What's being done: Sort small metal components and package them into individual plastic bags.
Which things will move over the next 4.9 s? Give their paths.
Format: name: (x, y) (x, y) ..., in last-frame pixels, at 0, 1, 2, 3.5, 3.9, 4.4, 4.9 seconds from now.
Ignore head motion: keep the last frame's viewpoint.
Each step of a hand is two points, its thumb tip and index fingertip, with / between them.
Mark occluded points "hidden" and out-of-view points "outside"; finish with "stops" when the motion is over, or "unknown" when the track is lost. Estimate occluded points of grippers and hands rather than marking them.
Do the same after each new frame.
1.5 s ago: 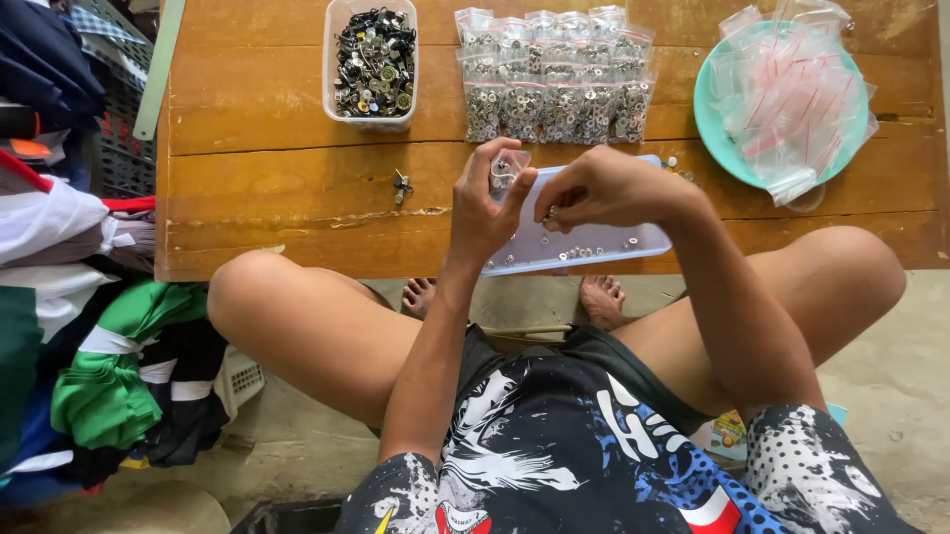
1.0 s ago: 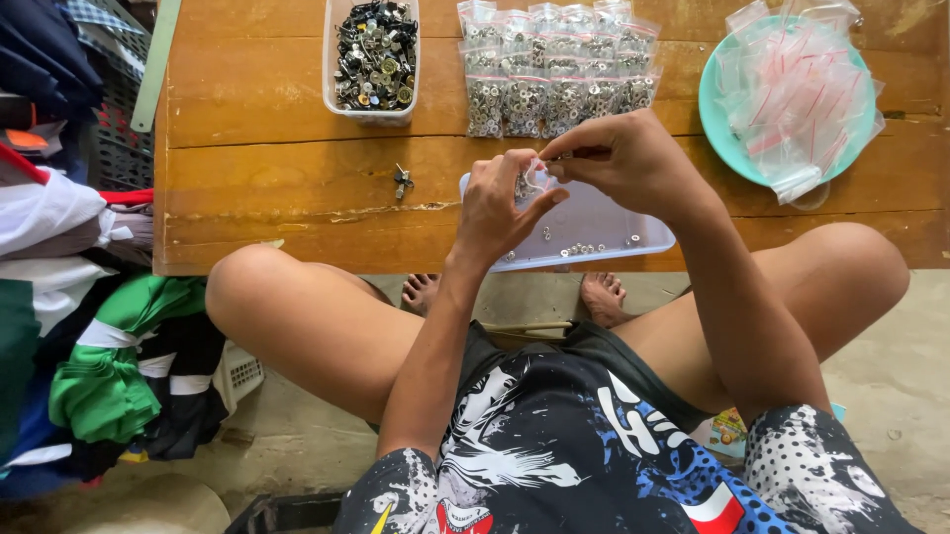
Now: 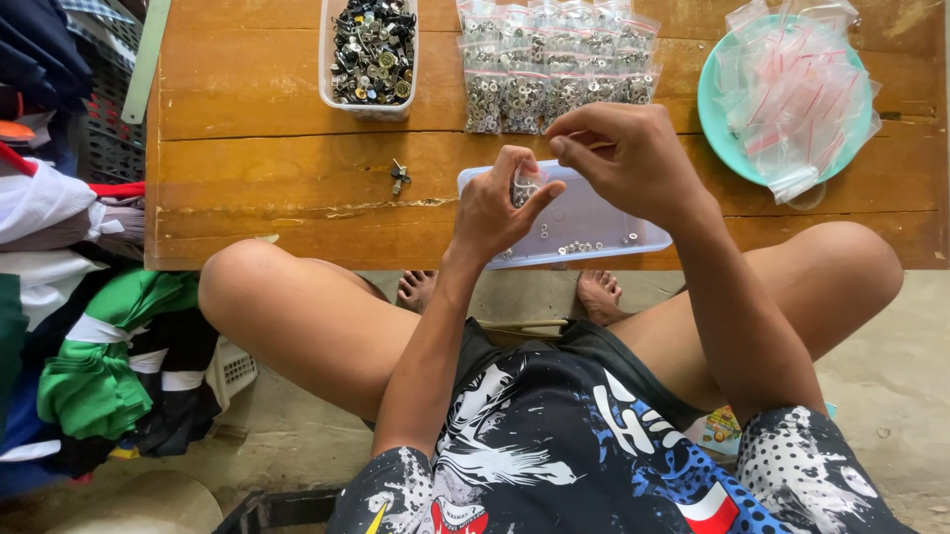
small zip bag of metal washers: (524, 184) (499, 164) (501, 160) (503, 163) (517, 176) (526, 179) (488, 173)
left hand: (562, 187)/(532, 170) (519, 160)/(499, 108) (520, 166)/(499, 108) (524, 168)/(506, 112) (546, 175)/(530, 130) (555, 183)/(536, 140) (517, 163)/(491, 126)
right hand: (559, 143)/(551, 133) (507, 244)/(510, 244) (493, 276)/(507, 264) (531, 264)/(519, 256) (566, 138)/(561, 132) (543, 148)/(536, 139) (537, 217)/(528, 219)

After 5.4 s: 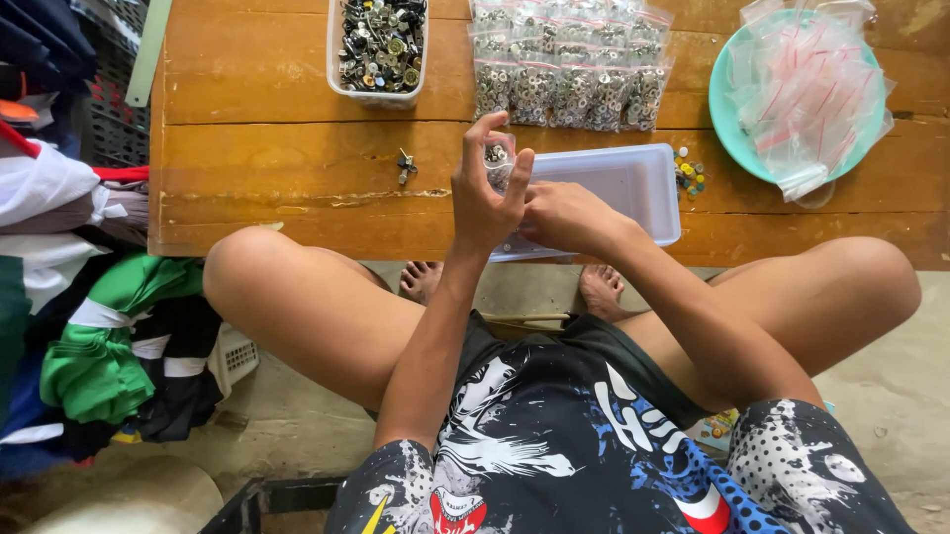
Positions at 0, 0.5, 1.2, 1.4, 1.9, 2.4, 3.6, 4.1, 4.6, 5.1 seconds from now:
right hand: (522, 231)/(528, 226) (531, 211)/(521, 208) (530, 208)/(535, 201) (526, 216)/(527, 204) (518, 249)/(527, 246) (490, 248)/(506, 265) (498, 245)/(506, 250) (499, 245)/(502, 249) (494, 248)/(495, 252) (500, 247)/(507, 251)

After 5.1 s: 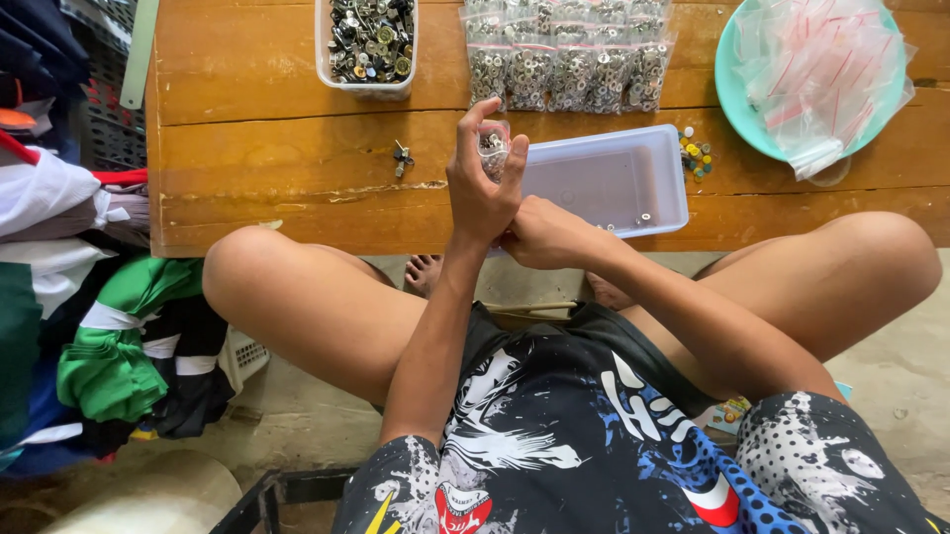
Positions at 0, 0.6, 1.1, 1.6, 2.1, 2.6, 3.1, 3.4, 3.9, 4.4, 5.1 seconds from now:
small zip bag of metal washers: (494, 148) (494, 151) (492, 153) (526, 165) (520, 161) (519, 160) (517, 160) (513, 160) (504, 161) stops
left hand: (521, 142)/(496, 103) (522, 144)/(495, 106) (520, 143)/(492, 108) (561, 168)/(534, 129) (550, 156)/(528, 130) (548, 152)/(529, 128) (545, 150)/(529, 127) (539, 148)/(523, 125) (527, 144)/(515, 124) stops
right hand: (502, 236)/(510, 240) (497, 239)/(486, 228) (507, 245)/(500, 236) (555, 148)/(551, 140) (607, 189)/(617, 196) (572, 219)/(579, 223) (554, 221)/(550, 223) (511, 242)/(513, 248) (495, 268)/(503, 257) (503, 264)/(518, 260) (531, 266)/(527, 258)

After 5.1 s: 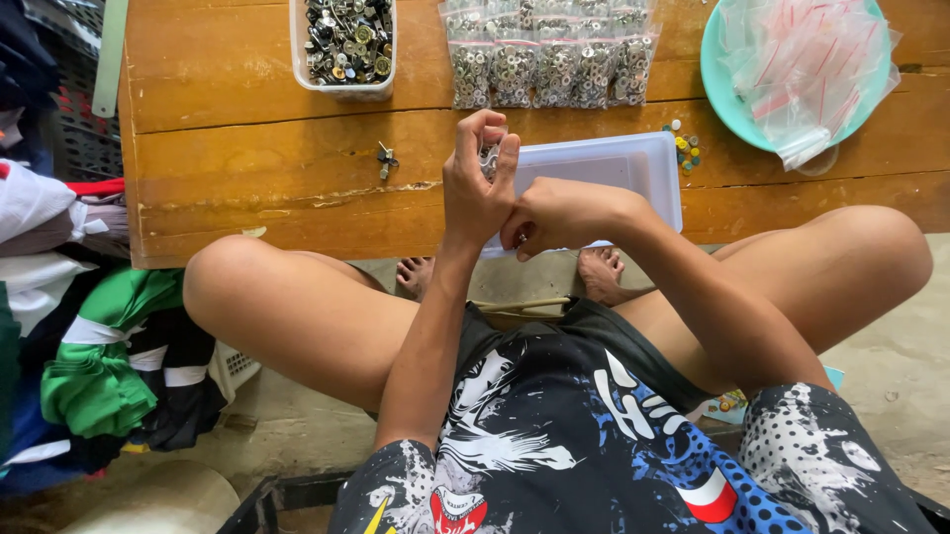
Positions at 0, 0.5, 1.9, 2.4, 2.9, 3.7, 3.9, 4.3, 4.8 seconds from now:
small zip bag of metal washers: (488, 157) (489, 160) (521, 164) (501, 163) (499, 161) (493, 160) stops
left hand: (511, 137)/(500, 118) (512, 139)/(501, 121) (539, 159)/(525, 119) (516, 147)/(505, 106) (518, 145)/(505, 103) (515, 143)/(501, 102) stops
right hand: (520, 260)/(516, 253) (545, 249)/(539, 243) (537, 148)/(522, 145) (568, 160)/(548, 163) (559, 229)/(544, 241) (497, 241)/(518, 249) (491, 259)/(517, 260) (501, 265)/(510, 254) (506, 270)/(516, 248)

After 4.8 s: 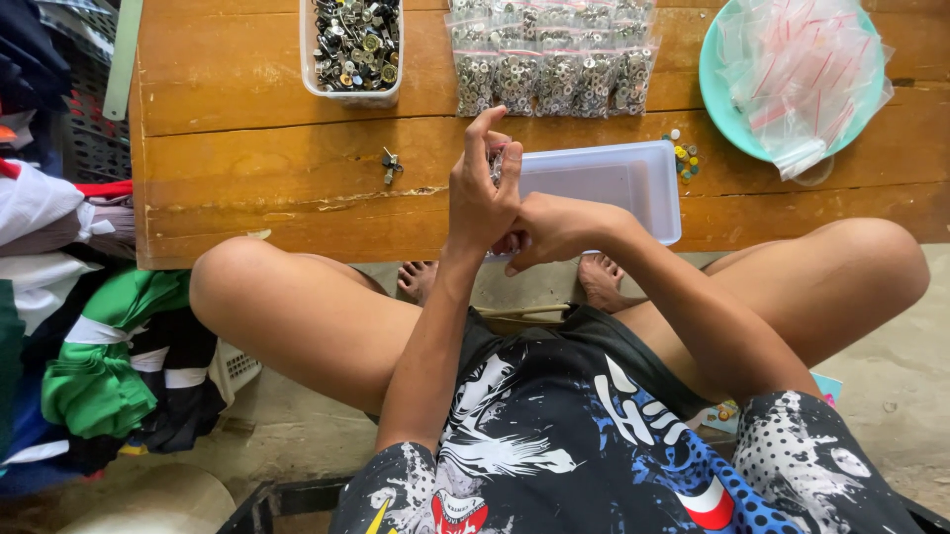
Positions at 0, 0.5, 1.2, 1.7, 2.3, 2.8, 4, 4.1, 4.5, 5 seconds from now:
small zip bag of metal washers: (496, 166) (499, 167) (535, 173) (529, 179) (529, 179) (529, 177) (528, 176) (532, 178) (536, 184) (542, 185)
left hand: (514, 146)/(501, 107) (519, 147)/(503, 107) (558, 180)/(547, 117) (551, 170)/(542, 118) (553, 171)/(543, 119) (551, 171)/(542, 119) (542, 198)/(537, 114) (557, 192)/(547, 132) (560, 202)/(548, 169) (558, 200)/(548, 158)
right hand: (509, 273)/(519, 252) (545, 241)/(532, 235) (553, 162)/(536, 154) (608, 205)/(607, 203) (622, 215)/(625, 208) (612, 219)/(617, 220) (549, 186)/(542, 179) (559, 181)/(548, 172) (569, 171)/(554, 168) (573, 165)/(563, 163)

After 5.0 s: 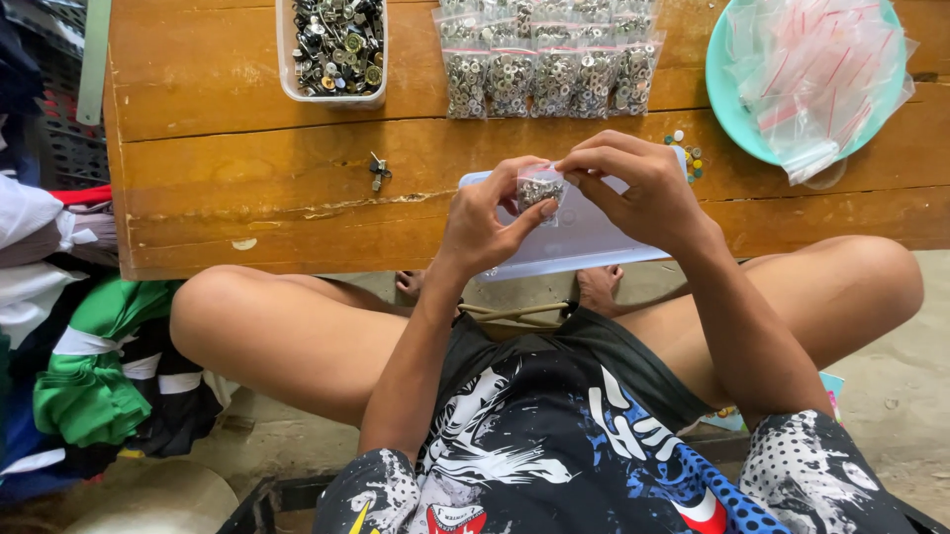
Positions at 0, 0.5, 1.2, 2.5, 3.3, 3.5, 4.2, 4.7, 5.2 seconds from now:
small zip bag of metal washers: (539, 193) (532, 195) (635, 107) (640, 101) (640, 101) (640, 101) (640, 101) (640, 101) hidden
translucent blue plastic tray: (573, 214) (573, 214) (573, 214) (565, 210) (561, 212) (563, 212) (564, 217) (578, 200) (735, 107)
clear tub of mixed metal buttons: (334, 44) (334, 44) (334, 44) (334, 44) (334, 44) (333, 39) (371, 78) (374, 99) (449, 140)
left hand: (556, 207)/(545, 164) (555, 208)/(546, 175) (533, 187)/(529, 180) (407, 127)/(382, 82) (405, 89)/(286, 75) (398, 81)/(300, 63) (402, 110)/(348, 118) (409, 139)/(355, 161) (460, 187)/(400, 187)
right hand: (571, 170)/(561, 169) (558, 185)/(548, 182) (647, 91)/(650, 82) (617, 161)/(614, 139) (605, 163)/(603, 151) (607, 164)/(605, 151) (612, 162)/(602, 157) (637, 152)/(620, 140) (818, 104)/(804, 103)

